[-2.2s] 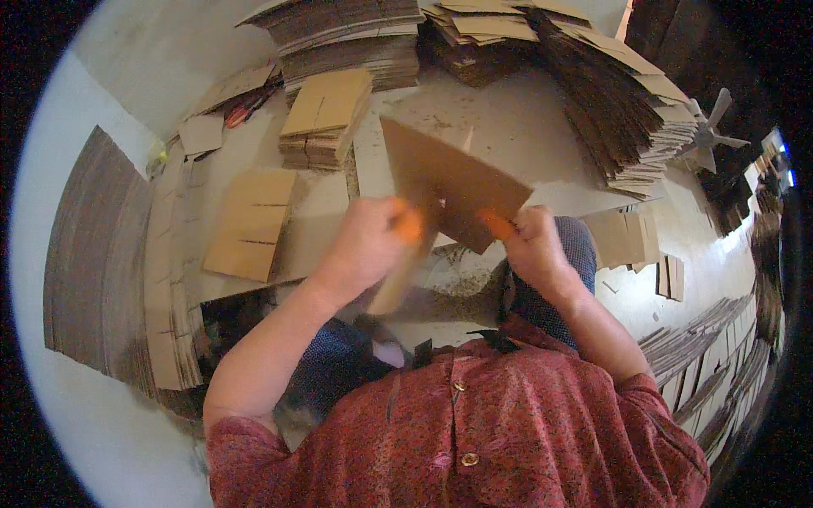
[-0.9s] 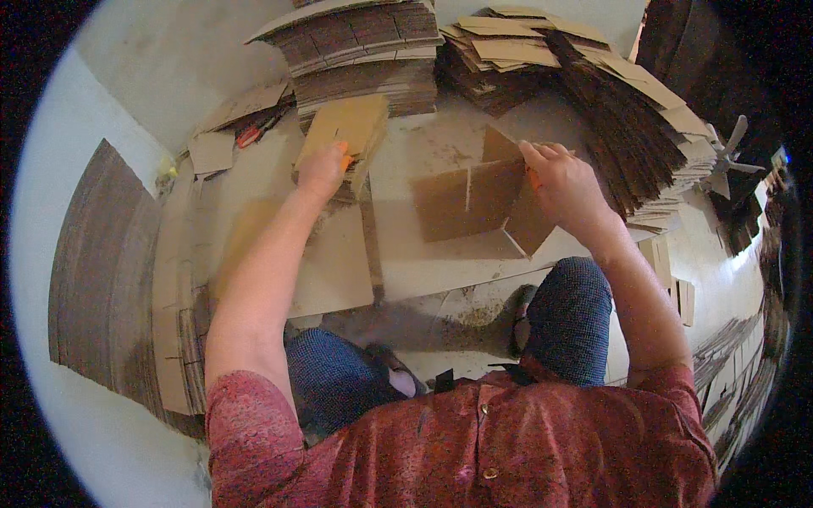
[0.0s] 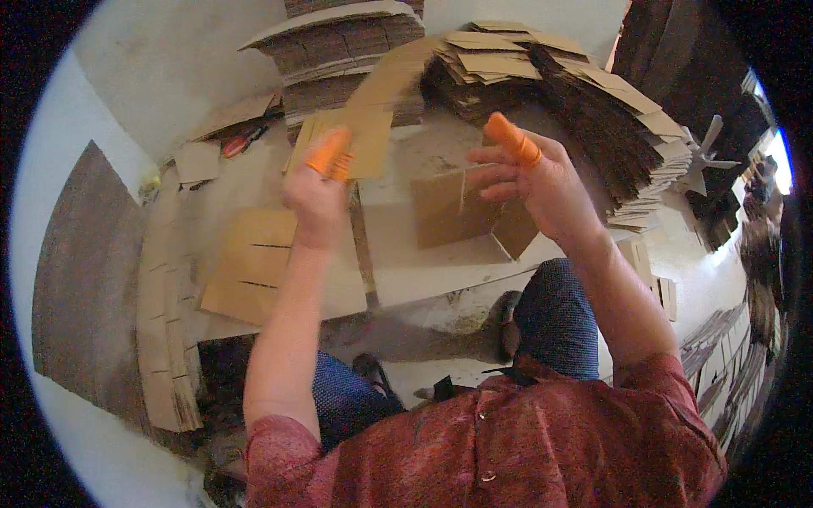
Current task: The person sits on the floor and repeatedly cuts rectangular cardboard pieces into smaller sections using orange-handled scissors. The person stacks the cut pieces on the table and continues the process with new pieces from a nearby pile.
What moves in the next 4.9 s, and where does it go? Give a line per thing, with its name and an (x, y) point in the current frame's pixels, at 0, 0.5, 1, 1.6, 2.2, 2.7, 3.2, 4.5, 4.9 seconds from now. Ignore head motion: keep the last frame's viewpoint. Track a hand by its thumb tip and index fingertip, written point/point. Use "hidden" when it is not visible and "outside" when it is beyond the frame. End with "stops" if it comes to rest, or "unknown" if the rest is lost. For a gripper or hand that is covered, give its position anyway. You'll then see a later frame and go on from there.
single-slot cardboard sheet: (512, 226) (512, 226) (512, 226) (512, 226) (512, 226) (512, 226) (512, 226) (509, 25) (484, 42)
double-slot cardboard sheet: (455, 207) (455, 207) (468, 231) (482, 239) (479, 232) (503, 188) (503, 188) hidden hidden
single-slot cardboard sheet: (379, 95) (553, 117) (572, 137) (549, 164) (509, 189) (502, 208) (514, 212) hidden hidden
single-slot cardboard sheet: (358, 144) (358, 144) (358, 144) (358, 144) (358, 144) (344, 143) (455, 119) (435, 155) (423, 151)
left hand: (352, 158)/(342, 138) (438, 213)/(427, 196) (451, 239)/(447, 226) (463, 254)/(464, 241) (463, 243)/(460, 227) (371, 175)/(358, 150) (406, 164)/(418, 132) (408, 228)/(416, 205) (404, 228)/(411, 203)
right hand: (503, 133)/(479, 133) (588, 181)/(583, 176) (587, 214)/(593, 229) (566, 232)/(576, 242) (537, 246)/(542, 250) (526, 247)/(533, 252) (589, 195)/(583, 172) (473, 37)/(477, 27) (491, 97)/(491, 95)

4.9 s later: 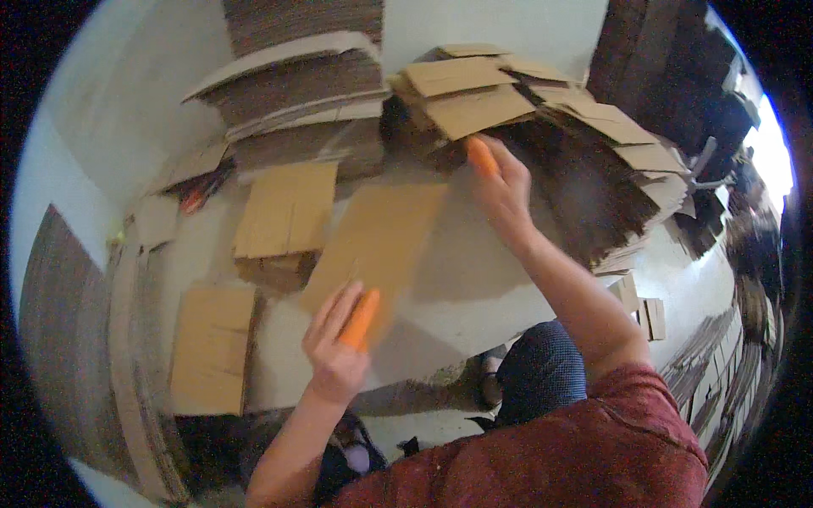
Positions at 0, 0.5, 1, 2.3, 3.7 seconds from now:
single-slot cardboard sheet: (375, 254) (466, 277) (428, 310) (459, 273) hidden
double-slot cardboard sheet: (212, 348) (212, 348) (209, 346) (421, 300) (429, 356)
single-slot cardboard sheet: (287, 208) (287, 208) (287, 208) (288, 204) (538, 238)
left hand: (363, 323)/(369, 296) (343, 311)/(312, 274) (245, 363)/(226, 359) (316, 246)/(301, 215) (398, 364)/(398, 350)
right hand: (465, 151)/(466, 146) (493, 306)/(494, 307) (467, 338)/(468, 337) (474, 298)/(480, 288) (542, 314)/(537, 301)

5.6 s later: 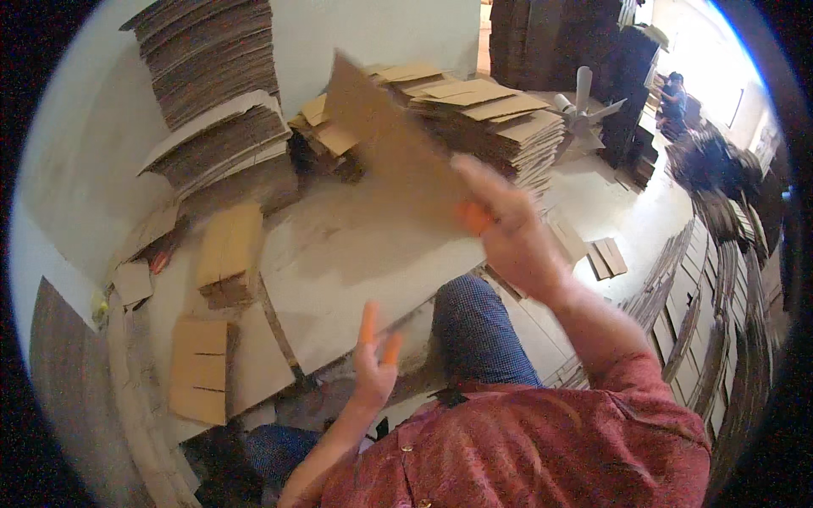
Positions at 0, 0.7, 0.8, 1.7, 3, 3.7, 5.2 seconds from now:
single-slot cardboard sheet: (396, 146) (463, 93) stops
single-slot cardboard sheet: (229, 244) (227, 240) (228, 240) (354, 292) (347, 281) (353, 259) (353, 259)
double-slot cardboard sheet: (201, 368) (201, 368) (201, 368) (201, 368) (328, 315) (336, 279) (336, 279)
single-slot cardboard sheet: hidden hidden hidden (228, 244) (228, 244) (247, 217) (354, 304)
left hand: (399, 336)/(373, 304) (238, 278)/(231, 256) (237, 274)/(233, 256) (295, 365)/(265, 340) (294, 291)/(284, 292) (238, 247)/(235, 229) (296, 340)/(300, 300)
right hand: (471, 203)/(456, 164) (456, 142)/(464, 105) (438, 191)/(438, 152) (389, 290)/(382, 286) (369, 304)/(385, 308) (398, 231)/(395, 208) (391, 303)/(398, 269)

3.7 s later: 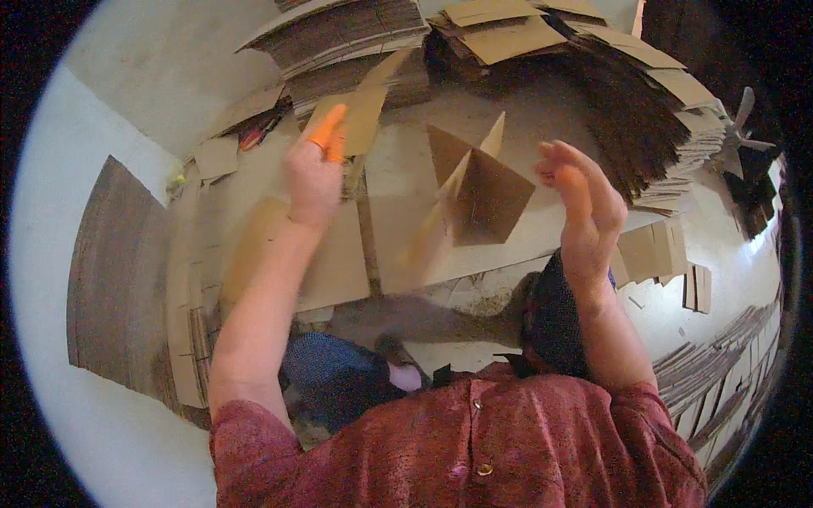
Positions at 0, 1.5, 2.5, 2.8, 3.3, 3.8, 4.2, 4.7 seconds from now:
single-slot cardboard sheet: (483, 185) (483, 185) (625, 45) (637, 41) hidden hidden hidden hidden
single-slot cardboard sheet: (362, 102) (472, 237) hidden hidden hidden hidden hidden hidden
single-slot cardboard sheet: hidden (341, 124) (341, 124) (335, 124) (455, 194) (439, 209) (415, 191) (452, 189)
double-slot cardboard sheet: (254, 248) (254, 248) (254, 248) (254, 248) (254, 248) (259, 256) (349, 301) (384, 267)
left hand: (344, 135)/(344, 113) (391, 263)/(407, 213) (352, 184)/(335, 152) (366, 152)/(356, 131) (420, 275)/(409, 240) (282, 250)/(274, 253) (364, 250)/(364, 248) (405, 225)/(400, 224)
right hand: (558, 171)/(556, 142) (515, 251)/(534, 213) (649, 74)/(661, 68) (599, 123)/(609, 95) (482, 198)/(473, 196) (467, 245)/(471, 252) (437, 245)/(434, 229) (473, 223)/(478, 228)

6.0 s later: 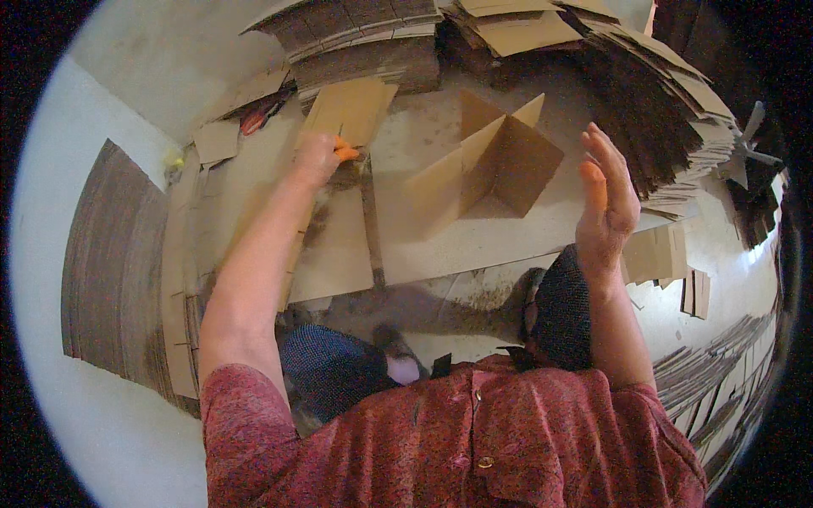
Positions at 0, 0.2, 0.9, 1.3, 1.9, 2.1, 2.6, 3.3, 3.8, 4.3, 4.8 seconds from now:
single-slot cardboard sheet: (514, 155) (514, 155) (514, 155) (514, 155) (498, 168) (521, 164) outside (514, 4) stops
double-slot cardboard sheet: (467, 171) (467, 171) (456, 214) (489, 171) hidden hidden hidden hidden hidden hidden hidden
single-slot cardboard sheet: (343, 114) (339, 82) (494, 142) (479, 170) hidden hidden hidden hidden hidden hidden hidden
single-slot cardboard sheet: hidden (351, 118) (351, 118) (351, 118) (351, 118) (351, 118) (352, 113) (338, 109) (464, 176) (444, 192) (442, 178)
double-slot cardboard sheet: (252, 235) (252, 235) (252, 235) (252, 235) (252, 235) (252, 235) (252, 235) (252, 235) (252, 235) (261, 239) (376, 279)
left hand: (345, 149)/(340, 141) (338, 120)/(335, 109) (445, 206)/(442, 191) (454, 204)/(451, 188) (461, 200)/(487, 164) (489, 216)/(494, 168) (353, 168)/(339, 137) (330, 134)/(330, 124) (323, 245)/(293, 228) (282, 221)/(275, 226) (393, 217)/(387, 219)
right hand: (587, 165)/(592, 137) (582, 155)/(562, 136) (523, 187)/(516, 177) (509, 203)/(505, 196) (513, 186)/(531, 140) (528, 209)/(519, 169) (532, 7)/outside (453, 193)/(452, 183) (499, 212)/(492, 208) (480, 230)/(485, 238) (466, 224)/(464, 224)

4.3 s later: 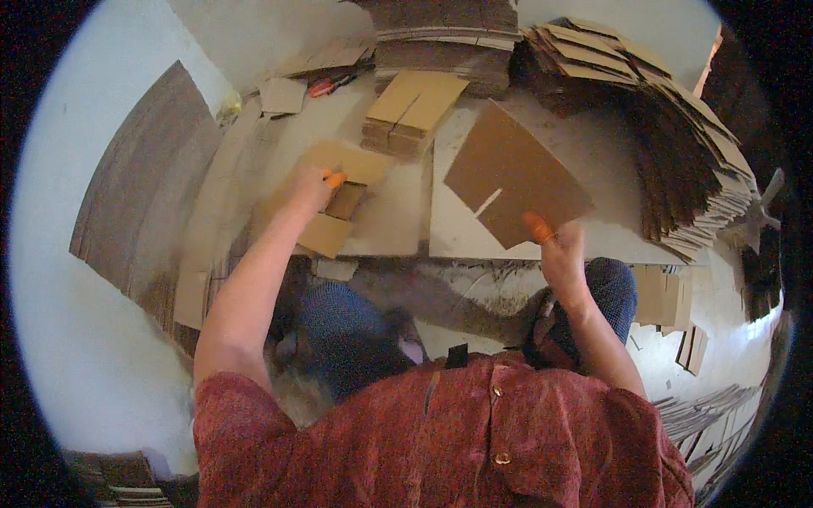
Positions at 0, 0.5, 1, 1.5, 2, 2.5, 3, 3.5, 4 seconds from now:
single-slot cardboard sheet: (512, 175) (515, 161) (517, 174) (554, 169) (566, 163) (600, 170) stops
double-slot cardboard sheet: (324, 184) (440, 230) (467, 219) (523, 180) (537, 174) (539, 164) (511, 192) (544, 185) (560, 168)
single-slot cardboard sheet: (417, 99) (417, 99) (417, 99) (417, 99) (419, 95) (463, 63) (619, 113) (540, 181) (547, 206)
left hand: (341, 178)/(331, 182) (461, 188)/(453, 191) (481, 175)/(468, 182) (419, 131)/(414, 109) (413, 123)/(411, 119) (437, 89)/(434, 75) (498, 195)/(492, 179) (504, 211)/(501, 206) (501, 186)/(518, 165)
right hand: (528, 219)/(530, 228) (520, 209)/(518, 209) (530, 216)/(541, 226) (557, 198)/(561, 201) (578, 182)/(581, 171) (600, 149)/(614, 138) (617, 163)/(613, 152) (556, 213)/(553, 210) (607, 188)/(621, 170)

